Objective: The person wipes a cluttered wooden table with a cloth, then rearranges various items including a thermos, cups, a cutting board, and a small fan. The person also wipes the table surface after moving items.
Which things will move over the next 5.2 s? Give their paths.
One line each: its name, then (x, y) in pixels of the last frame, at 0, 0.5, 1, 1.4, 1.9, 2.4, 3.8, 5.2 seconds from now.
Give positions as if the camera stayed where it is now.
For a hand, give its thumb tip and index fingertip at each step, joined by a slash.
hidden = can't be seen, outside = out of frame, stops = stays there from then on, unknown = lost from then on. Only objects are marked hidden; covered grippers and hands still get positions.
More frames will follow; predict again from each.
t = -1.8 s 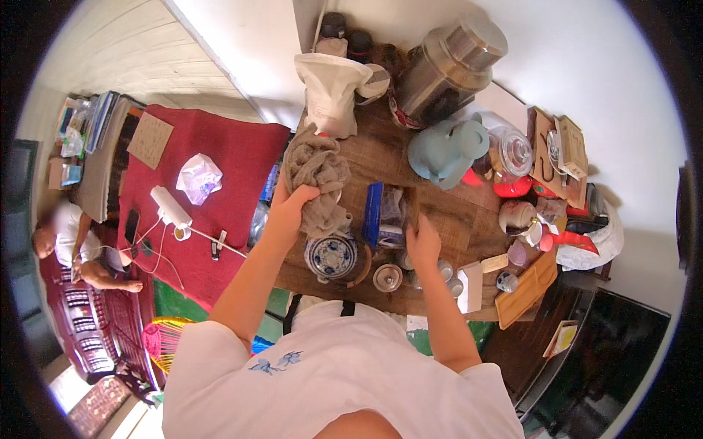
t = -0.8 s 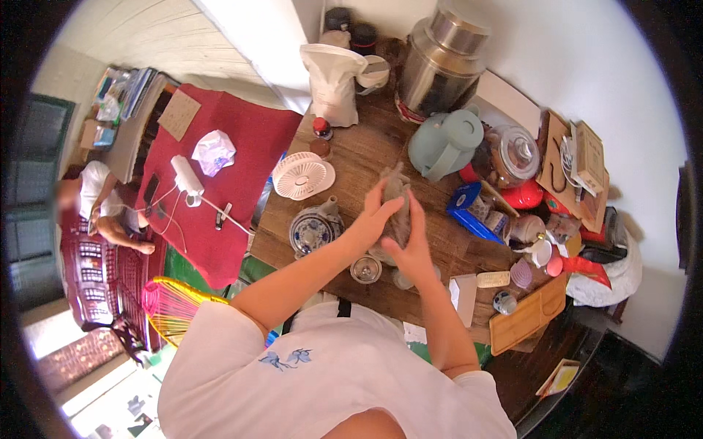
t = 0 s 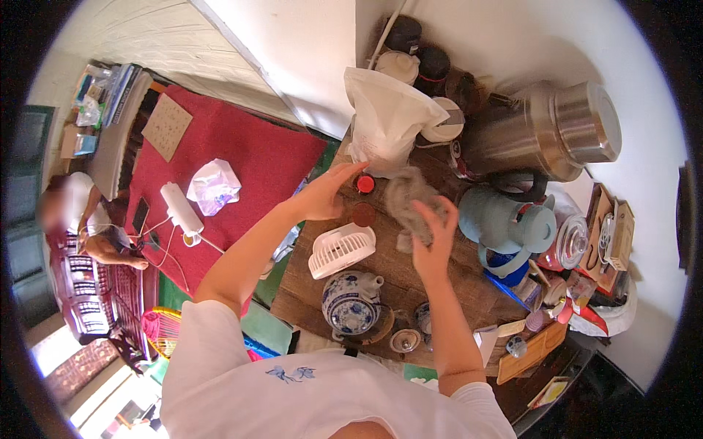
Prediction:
gray-brown cloth: (411, 203) (392, 209) (450, 265) (462, 274) (441, 207) (385, 139) (383, 195) (404, 177)
round brown coaster: (362, 214) (399, 239) (426, 257) (454, 304) stops
white pouch bag: (388, 119) (388, 119) (388, 119) (388, 119) (387, 123) (354, 98) (308, 289) (300, 177)
left hand: (349, 211)/(367, 169) (369, 235)/(386, 180) (410, 259)/(456, 237) (397, 216)/(425, 187) (394, 164)/(353, 111) (378, 169)/(371, 125) (341, 238)/(326, 199) (314, 199)/(301, 169)
right hand: (410, 234)/(416, 206) (384, 224)/(408, 201) (439, 280)/(466, 266) (448, 289)/(485, 274) (431, 220)/(464, 204) (407, 183)/(402, 148) (389, 252)/(403, 223) (406, 199)/(407, 177)

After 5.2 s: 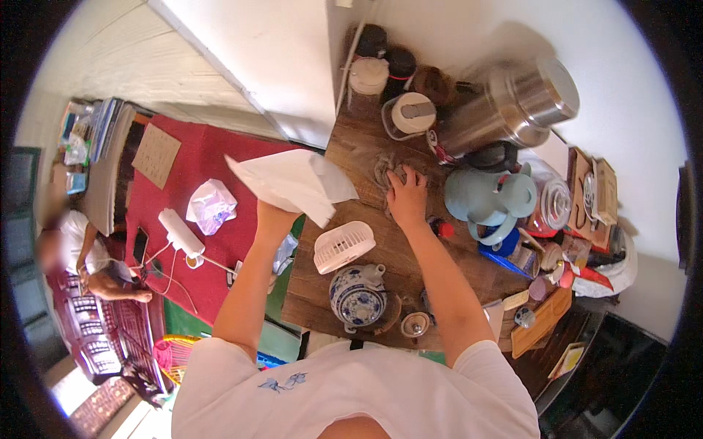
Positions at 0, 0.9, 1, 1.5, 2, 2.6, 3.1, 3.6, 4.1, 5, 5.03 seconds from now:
gray-brown cloth: (388, 173) (404, 237) (404, 237) (377, 207) (366, 181) (408, 102) (399, 147) (379, 161) (396, 153) (430, 131) (432, 121)
white pouch bag: (294, 183) (451, 198) (453, 201) (461, 203) stops
small white fan: (344, 246) (344, 246) (344, 246) (344, 246) (355, 256) stops
clear cup with white and gray lid: (412, 114) (412, 114) (412, 114) (412, 114) (412, 114) (413, 122) (413, 128) (360, 188) (364, 186) (394, 209) (398, 209)
left hand: (309, 204)/(293, 178) (426, 209)/(441, 170) (429, 209)/(446, 174) (341, 215)/(340, 201) (356, 239)/(363, 228) (401, 143)/(398, 114) (409, 153)/(403, 122) (361, 216)/(360, 166) (363, 224)/(359, 159) (377, 234)/(397, 187) (380, 234)/(400, 188)
right hand: (393, 193)/(391, 173) (411, 262)/(403, 252) (407, 263)/(402, 254) (387, 232)/(379, 220) (376, 205)/(370, 186) (408, 136)/(418, 103) (399, 161)/(405, 138) (374, 183)/(391, 160) (399, 167)/(402, 161) (422, 136)/(446, 127) (421, 128)/(445, 118)

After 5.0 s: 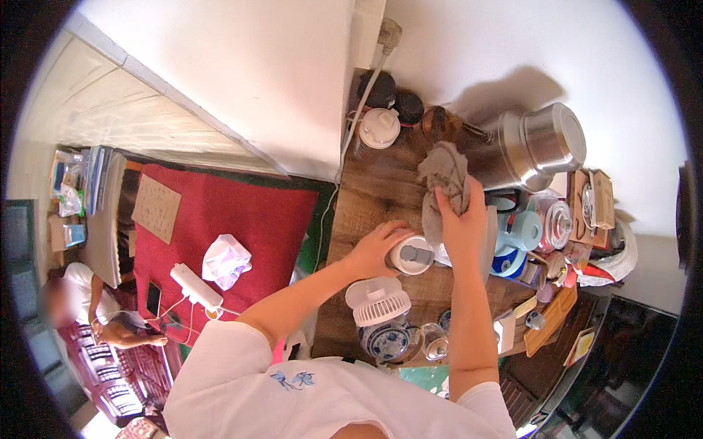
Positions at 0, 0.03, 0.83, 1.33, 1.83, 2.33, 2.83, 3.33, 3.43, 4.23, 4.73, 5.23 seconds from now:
gray-brown cloth: (445, 182) (446, 173) (388, 166) (375, 199) (393, 212) (402, 216) (488, 301) (519, 317) (517, 317) (506, 295) (439, 113) (411, 129)
clear bottle with cream lid: (379, 130) (379, 130) (369, 167) (368, 210) (348, 261) (339, 298) (469, 360) (460, 325) (456, 315) hidden hidden hidden
pink thermos with black lid: (376, 90) (376, 90) (376, 90) (376, 90) (376, 90) (376, 90) (376, 90) (376, 90) (376, 90) (376, 90) (373, 96) (379, 106)
black thermos with red ring: (408, 110) (408, 110) (408, 110) (408, 110) (408, 110) (408, 110) (408, 110) (408, 110) (408, 110) (408, 110) (408, 110) (406, 142)
left hand: (397, 275)/(412, 231) (399, 274)/(415, 231) (384, 187)/(364, 148) (385, 223)/(367, 190) (379, 274)/(364, 220) (369, 305)/(339, 246) (468, 353)/(479, 318) (444, 326)/(470, 299) (439, 319)/(465, 291) (436, 285)/(444, 258) (406, 142)/(360, 104) (392, 133)/(363, 105)
right hand: (439, 190)/(459, 175) (437, 182)/(458, 167) (390, 193)/(397, 178) (379, 201)/(389, 180) (391, 208)/(395, 193) (406, 212)/(413, 197) (503, 298)/(496, 278) (532, 319)/(532, 303) (529, 321)/(530, 305) (518, 299)/(522, 278) (428, 126)/(443, 109) (403, 139)/(420, 112)

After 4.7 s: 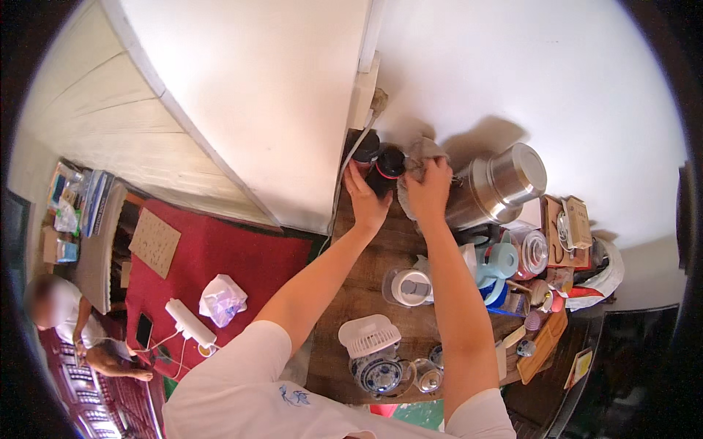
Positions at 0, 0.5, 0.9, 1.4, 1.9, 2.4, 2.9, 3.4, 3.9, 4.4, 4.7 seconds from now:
gray-brown cloth: (417, 165) (394, 180) (397, 202) (392, 231) (364, 276) (342, 281) (379, 293) (424, 330) (494, 320) (467, 333) (435, 340)
pink thermos with black lid: (361, 151) (367, 161) (369, 200) (360, 248) (351, 285) (338, 282) (318, 278) (403, 324) (441, 372) (462, 345) (502, 350)
black thermos with red ring: (387, 168) (387, 194) (388, 218) (388, 249) stops
left hand: (390, 192)/(351, 159) (378, 184)/(353, 160) (373, 213)/(358, 184) (365, 267)/(356, 232) (362, 287)/(363, 255) (347, 282)/(347, 255) (343, 293)/(334, 264) (384, 308)/(380, 264) (433, 339)/(440, 312) (462, 285)/(460, 274) (488, 323)/(471, 279)
right hand: (408, 177)/(421, 160) (388, 189)/(402, 165) (392, 224)/(400, 202) (398, 253)/(398, 230) (368, 280)/(379, 258) (346, 300)/(348, 284) (361, 306)/(376, 281) (429, 314)/(424, 295) (497, 329)/(512, 291) (459, 335)/(474, 309) (471, 304)/(453, 288)

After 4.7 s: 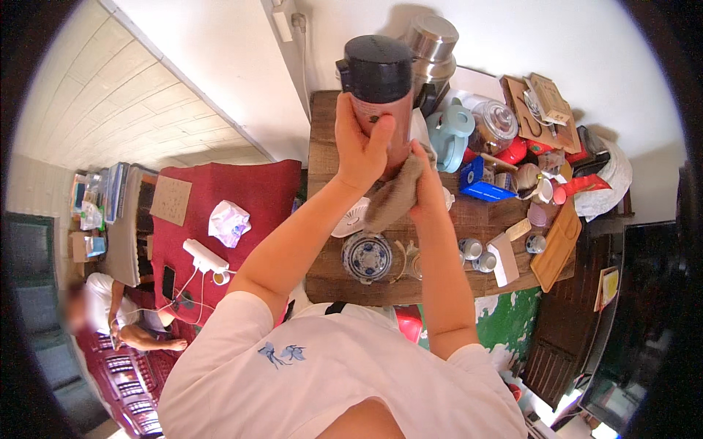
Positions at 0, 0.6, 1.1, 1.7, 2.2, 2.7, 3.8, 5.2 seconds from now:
gray-brown cloth: (398, 193) (463, 155) (459, 168) (386, 108) (336, 115) (352, 110) (519, 175) (491, 136)
pink thermos with black lid: (381, 104) (406, 169) (405, 187) (402, 179) stops
black thermos with red ring: (348, 129) (348, 129) (348, 129) (348, 129) (325, 133) (312, 109) (530, 223) (525, 178)
left hand: (394, 116)/(370, 90) (405, 196)/(407, 147) (397, 205)/(416, 174) (348, 145)/(337, 121) (344, 149)/(337, 130) (319, 125)/(303, 102) (474, 159)/(484, 157) (494, 153)/(485, 132)
right hand: (414, 143)/(403, 143) (463, 139)/(466, 131) (461, 150)/(468, 145) (378, 100)/(391, 91) (328, 107)/(335, 104) (346, 86)/(344, 88) (550, 242)/(533, 186) (494, 176)/(551, 159)

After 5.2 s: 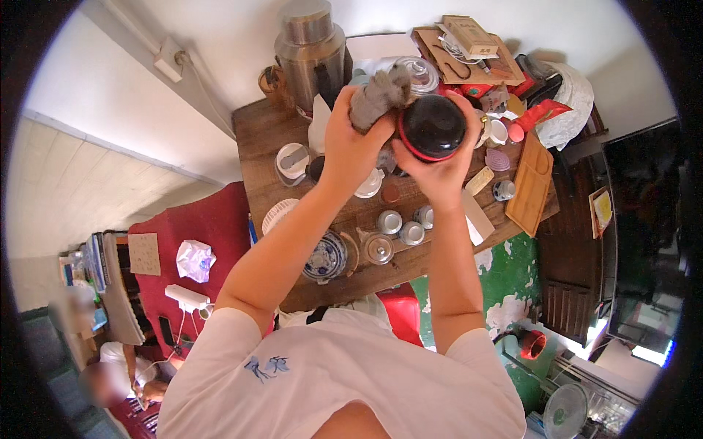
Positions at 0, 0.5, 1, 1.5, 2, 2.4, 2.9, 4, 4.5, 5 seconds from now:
gray-brown cloth: (380, 97) (239, 115) (236, 155) (246, 155) (250, 159) (251, 147) (281, 104) (271, 133) (214, 129) (226, 146)
black thermos with red ring: (432, 128) (420, 161) (420, 169) (413, 169) stops
amber cup with straw: (275, 82) (275, 82) (275, 82) (275, 82) (282, 87) (288, 89) (265, 111) (267, 121) (246, 154) (240, 181)
left hand: (390, 113)/(373, 95) (228, 113)/(227, 103) (229, 148)/(229, 147) (241, 148)/(241, 147) (249, 153)/(250, 153) (246, 149)/(246, 147) (284, 117)/(278, 105) (276, 151)/(275, 133) (201, 148)/(212, 126) (214, 164)/(227, 163)
right hand: (400, 139)/(463, 95) (409, 168)/(431, 144) (408, 174)/(427, 150) (400, 136)/(411, 121) (282, 107)/(303, 89) (284, 97)/(293, 109) (285, 128)/(287, 137) (285, 142)/(295, 135) (260, 155)/(274, 140) (260, 175)/(269, 156)

